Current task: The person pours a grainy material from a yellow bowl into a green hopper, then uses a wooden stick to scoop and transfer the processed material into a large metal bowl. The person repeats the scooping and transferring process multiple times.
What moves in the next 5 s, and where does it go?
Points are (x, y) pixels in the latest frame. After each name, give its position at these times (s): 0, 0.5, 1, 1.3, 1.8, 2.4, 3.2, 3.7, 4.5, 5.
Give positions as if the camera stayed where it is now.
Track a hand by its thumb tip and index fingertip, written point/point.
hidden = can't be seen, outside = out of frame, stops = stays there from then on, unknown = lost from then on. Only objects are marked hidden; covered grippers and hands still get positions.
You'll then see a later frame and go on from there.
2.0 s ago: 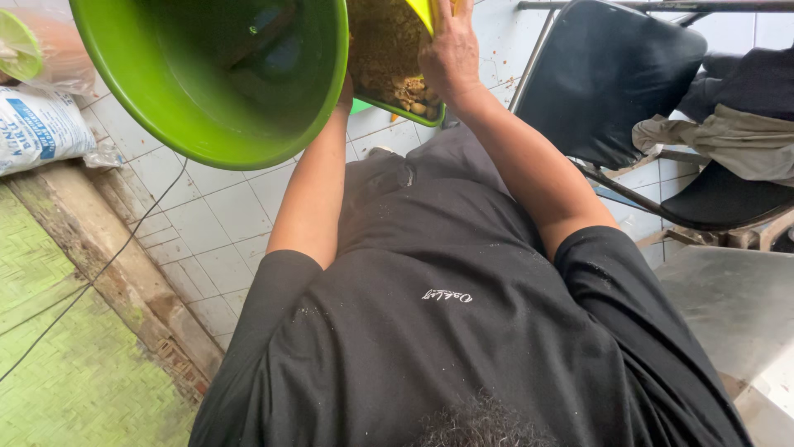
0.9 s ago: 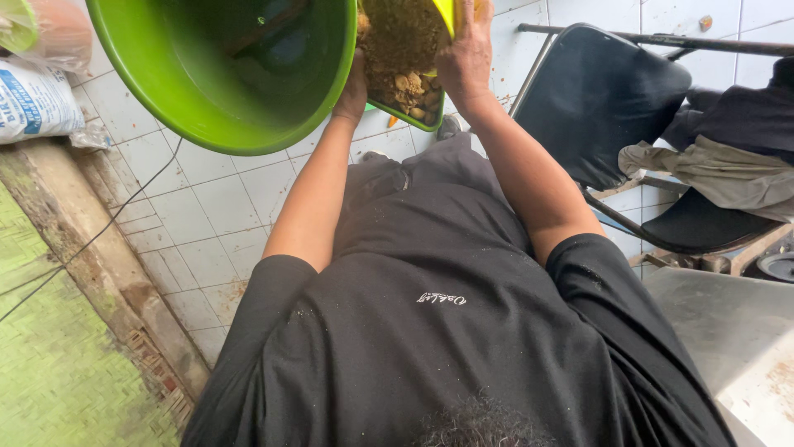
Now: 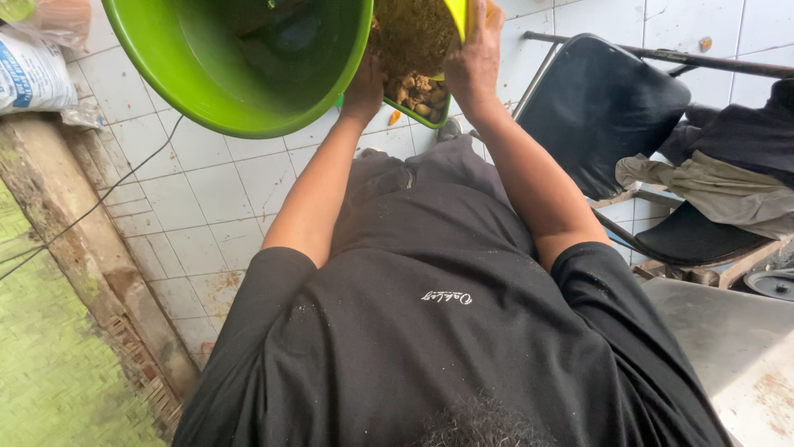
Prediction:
yellow plastic bowl: (419, 25) (422, 24) (442, 20) (463, 15) (461, 17) (430, 24) (446, 16) (459, 13) (426, 16) (431, 6)
left hand: (376, 59)/(368, 41) (378, 50)/(369, 36) (399, 88)/(392, 55) (414, 107)/(411, 70) (397, 90)/(384, 52) (381, 73)/(369, 47) (383, 63)/(367, 40) (413, 96)/(405, 55) (385, 65)/(373, 47) (378, 64)/(367, 45)
right hand: (464, 38)/outside (467, 40)/outside (488, 33)/outside (514, 24)/outside (515, 20)/outside (473, 25)/outside (489, 23)/outside (503, 20)/outside (472, 31)/outside (477, 25)/outside

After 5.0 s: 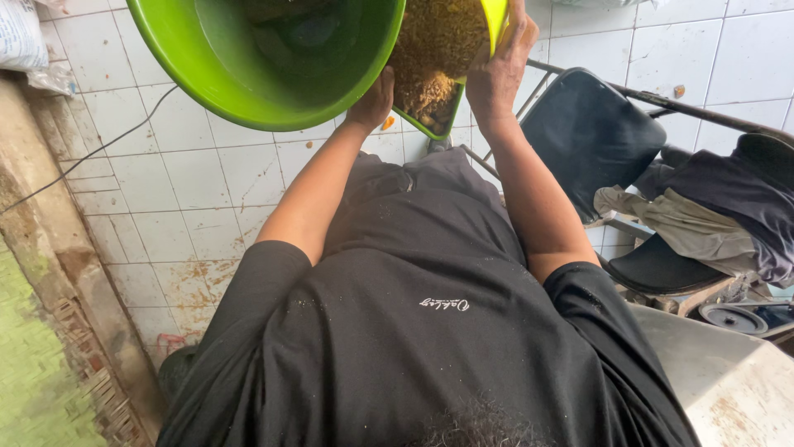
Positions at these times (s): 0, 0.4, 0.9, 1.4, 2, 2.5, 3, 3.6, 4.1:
yellow plastic bowl: (453, 25) (457, 24) (465, 24) (498, 18) (535, 4) (469, 26) (456, 33) (483, 20) (492, 13)
left hand: (389, 71)/(380, 51) (387, 72)/(388, 58) (388, 58)/(386, 38) (393, 55)/(394, 35) (451, 59)/(450, 17) (399, 39)/(395, 17) (393, 48)/(399, 35) (394, 62)/(396, 46) (398, 53)/(397, 50)
right hand: (494, 48)/outside (495, 48)/outside (501, 46)/outside (532, 40)/outside (563, 33)/outside (506, 52)/(534, 4) (488, 61)/(512, 12) (505, 47)/outside (510, 41)/outside

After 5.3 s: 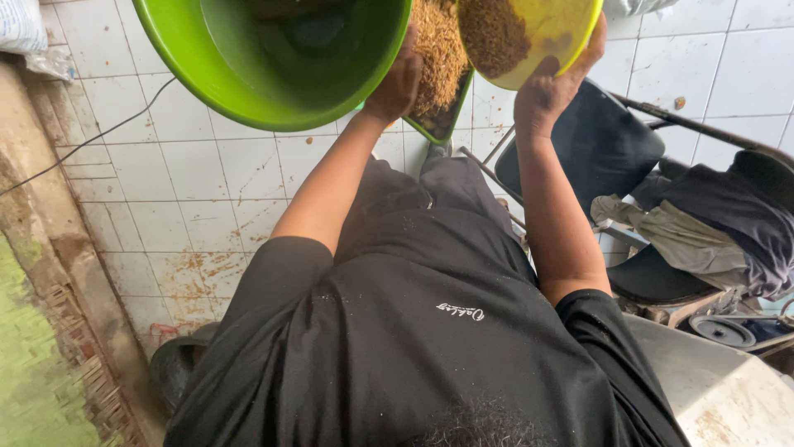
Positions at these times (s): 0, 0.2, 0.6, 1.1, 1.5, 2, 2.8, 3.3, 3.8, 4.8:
yellow plastic bowl: (528, 25) (504, 45) (465, 79) (451, 94) (445, 88) (447, 87) (469, 89) (468, 82) (455, 144) hidden
left hand: (413, 61)/(410, 33) (383, 83)/(377, 62) (402, 112)/(382, 73) (414, 124)/(384, 80) (411, 116)/(391, 78) (406, 109)/(393, 84) (385, 103)/(384, 87) (380, 102)/(376, 96) (324, 188)/(328, 149) unknown
right hand: (555, 44)/(599, 16) (534, 65)/(576, 28) (485, 108)/(519, 74) (463, 122)/(494, 96) (455, 112)/(485, 97) (441, 113)/(488, 97) (466, 126)/(515, 110) (468, 114)/(498, 104) (465, 192)/(469, 172) (300, 239)/(289, 221)

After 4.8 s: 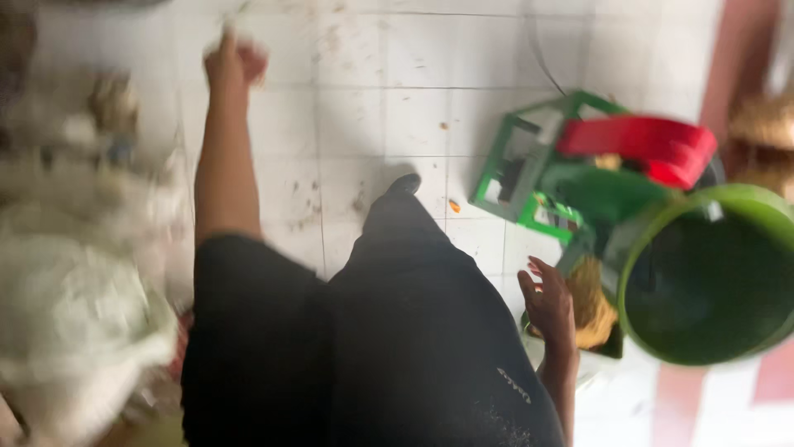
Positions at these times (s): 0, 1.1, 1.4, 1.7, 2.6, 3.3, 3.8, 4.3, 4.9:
right hand: (521, 274)/(531, 258) (544, 223)/(558, 203) (573, 193)/(554, 167) (530, 285)/(536, 273) (522, 391)/(528, 394) (563, 355)/(566, 357) (543, 350)/(549, 350) (554, 352)/(554, 349) (591, 272)/(602, 272)

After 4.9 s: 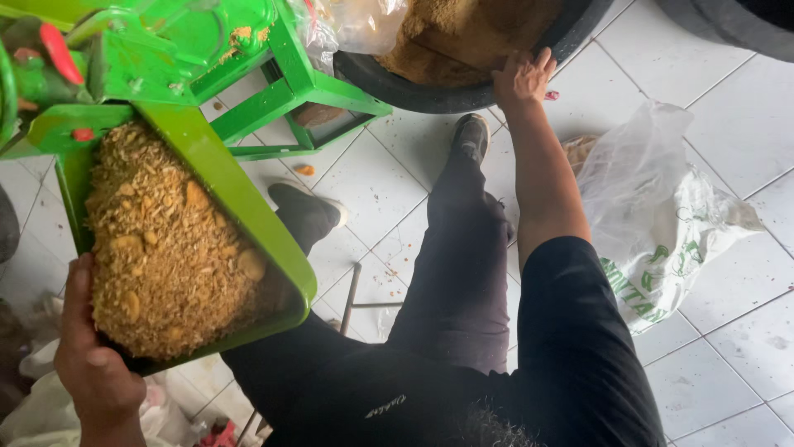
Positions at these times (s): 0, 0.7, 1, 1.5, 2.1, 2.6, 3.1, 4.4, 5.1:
flat wooden stick: (469, 52) (531, 57) (510, 14) (363, 5) outside (368, 2) (511, 23) (540, 14) (413, 92)
left hand: (98, 350)/(86, 269) (76, 368)/(55, 288) (90, 358)/(64, 280) (92, 336)/(67, 265) (106, 332)/(77, 266) (104, 335)/(76, 268) (104, 349)/(78, 272) (96, 354)/(70, 281) (160, 311)/(134, 248)
right hand: (495, 71)/(515, 52) (588, 63)/(594, 51) (581, 11)/(576, 18) outside outside outside (566, 2)/outside (557, 53)/(559, 53) (556, 170)/(565, 154)

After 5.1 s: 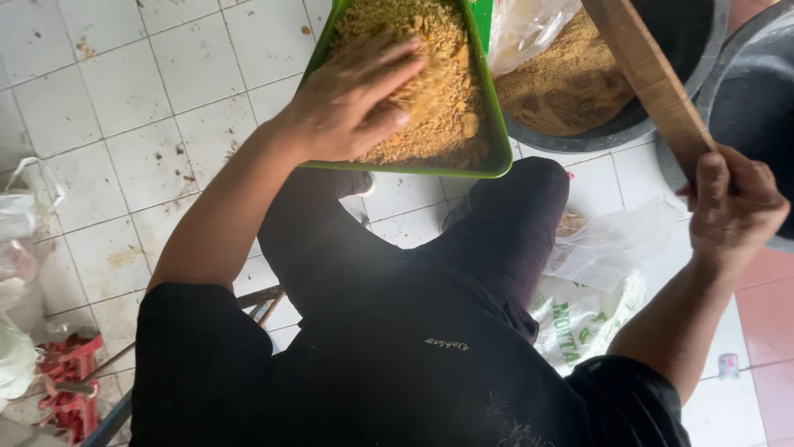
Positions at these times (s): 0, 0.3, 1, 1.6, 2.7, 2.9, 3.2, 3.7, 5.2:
flat wooden stick: (651, 77) (634, 90) (561, 89) (458, 59) (416, 13) outside outside (393, 16) (448, 22)
left hand: (402, 117)/(415, 61) (434, 144)/(458, 91) (393, 25)/(399, 14) (398, 46)/(382, 48) (396, 47)/(390, 61) (393, 45)/(378, 69) (391, 48)/(378, 69) (391, 43)/(387, 60) (376, 20)/(395, 16)
right hand: (708, 159)/(703, 159) (710, 175)/(705, 172) (639, 172)/(656, 158) (483, 104)/(548, 83) (488, 44)/(518, 73) outside outside (416, 49)/(452, 59) (476, 76)/(504, 76)

